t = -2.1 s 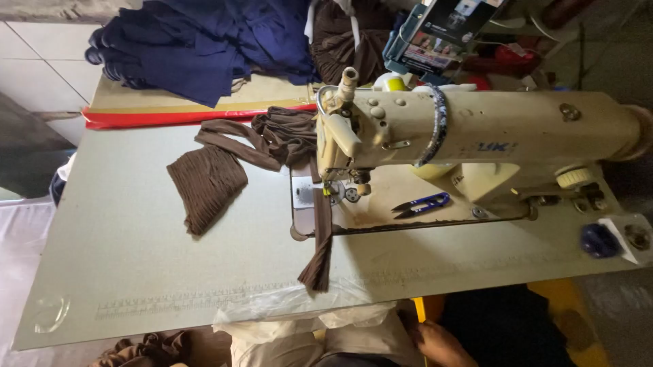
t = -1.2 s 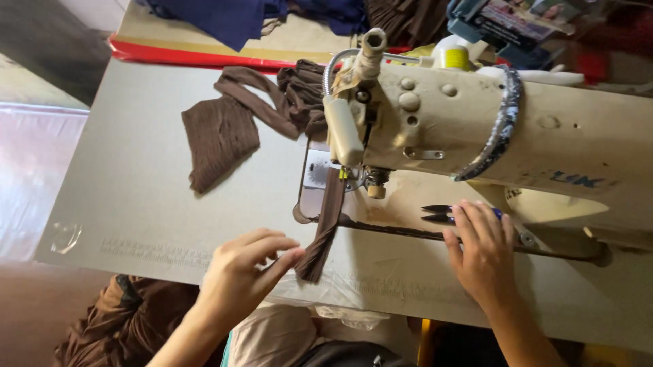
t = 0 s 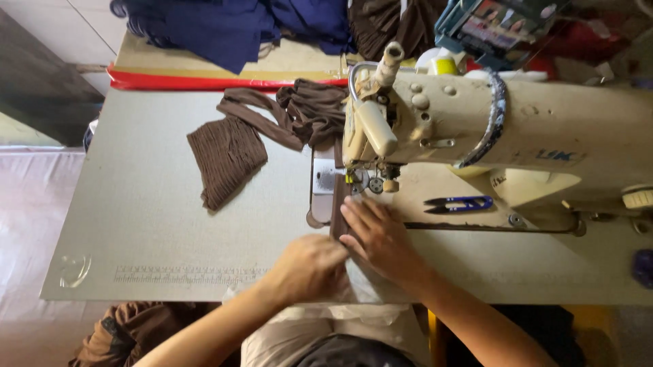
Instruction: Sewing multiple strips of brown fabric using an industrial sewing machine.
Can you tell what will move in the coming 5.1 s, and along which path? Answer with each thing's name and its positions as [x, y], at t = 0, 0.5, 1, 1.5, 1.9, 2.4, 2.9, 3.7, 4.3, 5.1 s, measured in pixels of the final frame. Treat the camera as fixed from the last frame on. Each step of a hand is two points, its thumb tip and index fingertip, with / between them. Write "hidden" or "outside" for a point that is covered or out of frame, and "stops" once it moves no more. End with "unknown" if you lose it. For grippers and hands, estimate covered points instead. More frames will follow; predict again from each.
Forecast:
brown ribbed fabric strip: [339, 219] [333, 236] [334, 235] [336, 233] [343, 225] [339, 226] [338, 230] [335, 210] stops
left hand: [342, 251]/[341, 246] [342, 200]/[346, 188] [339, 200]/[347, 185] [343, 205]/[348, 180] [342, 193]/[348, 176] [338, 198]/[327, 203] [328, 203]/[339, 192] [341, 238]/[343, 230] [338, 237]/[339, 233] [340, 241]/[333, 239]
right hand: [345, 236]/[342, 210] [337, 235]/[342, 208] [358, 228]/[362, 209] [548, 221]/[543, 206] [361, 242]/[366, 220] [336, 248]/[335, 230] [332, 259]/[341, 223] [365, 250]/[366, 232] [357, 264]/[353, 244] [341, 266]/[344, 239]

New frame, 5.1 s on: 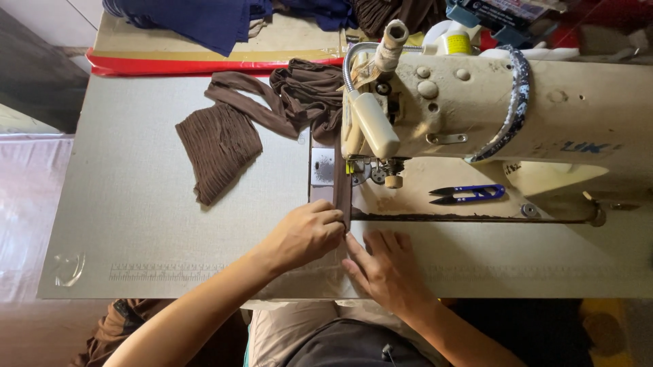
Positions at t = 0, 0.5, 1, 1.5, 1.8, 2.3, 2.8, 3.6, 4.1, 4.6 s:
brown ribbed fabric strip: [343, 202] [345, 183] [342, 155] [341, 134] [342, 133] [342, 130] [342, 125] [347, 140] stops
brown ribbed fabric strip: [218, 149] [218, 149] [218, 149] [218, 149] [218, 149] [218, 149] [218, 149] [226, 148] [205, 157] [351, 283]
left hand: [345, 233]/[337, 231] [339, 205]/[345, 194] [342, 157]/[346, 145] [338, 176]/[345, 173] [338, 182]/[352, 170] [340, 176]/[350, 167] [339, 176]/[348, 167] [219, 153]/[212, 154] [173, 138]/[163, 127] [335, 275]/[356, 261]
right hand: [344, 259]/[349, 231] [353, 242]/[345, 224] [364, 197]/[351, 184] [392, 199]/[375, 181] [586, 209]/[615, 183] [580, 211]/[609, 188] [584, 216]/[586, 200] [415, 223]/[426, 193] [385, 251]/[387, 229] [363, 288]/[354, 270]

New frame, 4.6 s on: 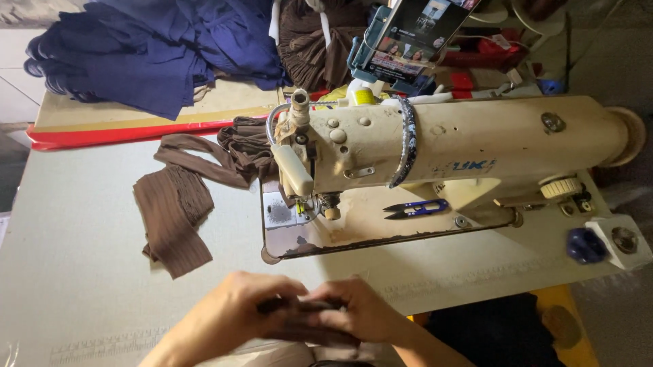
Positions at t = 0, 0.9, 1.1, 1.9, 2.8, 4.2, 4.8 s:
brown ribbed fabric strip: [306, 321] [300, 268] [310, 252] [305, 262] [294, 291] [314, 290] [291, 305]
left hand: [283, 316]/[300, 299] [253, 269]/[262, 251] [251, 271]/[261, 260] [256, 272]/[253, 270] [271, 277]/[270, 270] [304, 275]/[302, 234] [280, 285]/[266, 271]
right hand: [317, 323]/[306, 307] [349, 272]/[349, 262] [352, 271]/[346, 261] [352, 263]/[350, 251] [324, 335]/[330, 323] [308, 308]/[311, 312] [301, 310]/[301, 318]

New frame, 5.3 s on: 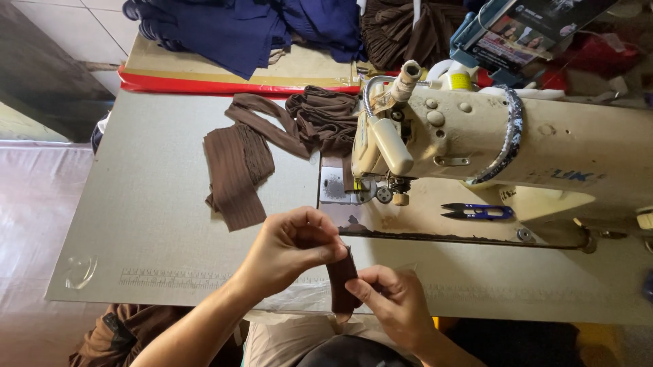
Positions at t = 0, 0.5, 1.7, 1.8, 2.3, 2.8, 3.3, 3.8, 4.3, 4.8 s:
brown ribbed fabric strip: [342, 281] [346, 254] [340, 245] [342, 240] [352, 233] [352, 226] [352, 231] [353, 230] [350, 220] [348, 214]
left hand: [340, 256]/[336, 240] [349, 206]/[341, 205] [348, 201]/[355, 190] [349, 202]/[356, 189] [349, 199]/[365, 180] [340, 259]/[324, 256] [355, 268]/[355, 265] [354, 291]/[364, 270] [350, 255]/[354, 246] [352, 193]/[354, 176]
right hand: [351, 291]/[347, 292] [344, 240]/[349, 217] [351, 221]/[360, 203] [369, 226]/[376, 213] [578, 241]/[570, 225] [358, 265]/[351, 248] [358, 293]/[357, 278] [364, 298]/[361, 282] [349, 247]/[352, 222] [354, 224]/[356, 202]

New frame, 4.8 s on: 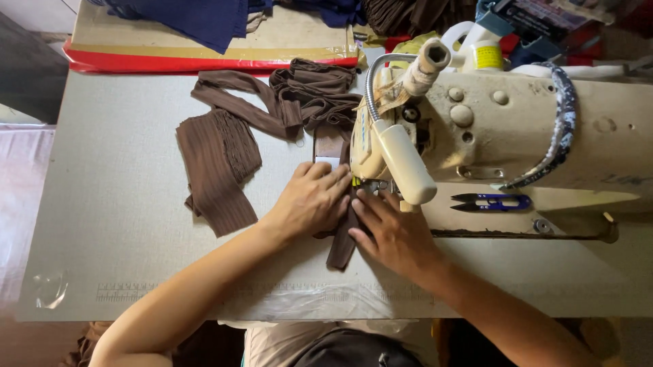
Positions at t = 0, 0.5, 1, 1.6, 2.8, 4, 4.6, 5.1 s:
brown ribbed fabric strip: [345, 216] [348, 196] [347, 198] [345, 181] [344, 149] [349, 155] stops
brown ribbed fabric strip: [212, 176] [212, 176] [212, 176] [212, 176] [212, 176] [331, 297] [357, 287] [361, 294]
left hand: [349, 193]/[351, 172] [330, 198]/[337, 191] [339, 231]/[347, 221] [348, 191]/[349, 168] [337, 186]/[346, 180] [314, 339]/[292, 333] [301, 298]/[306, 295] [305, 327]/[315, 321]
right hand: [352, 227]/[354, 201] [386, 241]/[380, 231] [357, 265]/[349, 242] [370, 222]/[355, 210] [595, 245]/[625, 222] [354, 360]/[356, 355] [437, 306]/[445, 294] [432, 325]/[428, 312]

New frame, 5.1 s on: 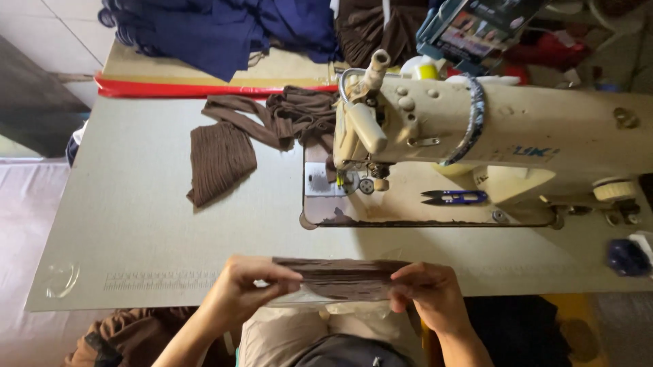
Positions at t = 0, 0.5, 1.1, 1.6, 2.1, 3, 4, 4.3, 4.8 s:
brown ribbed fabric strip: [342, 278] [340, 234] [344, 218] [349, 222] [345, 235] [354, 249] [352, 258] [355, 262] [356, 263]
left hand: [293, 289]/[300, 282] [293, 225]/[298, 226] [298, 226]/[300, 222] [303, 212]/[299, 212] [318, 215]/[311, 209] [354, 221]/[351, 194] [367, 246]/[337, 243] [363, 248]/[345, 238] [353, 244]/[359, 218]
right hand: [398, 288]/[395, 278] [389, 236]/[386, 234] [393, 230]/[389, 226] [395, 223]/[395, 216] [376, 262]/[379, 264] [356, 263]/[356, 269] [353, 273]/[357, 261] [353, 265]/[355, 260] [356, 261]/[353, 262]

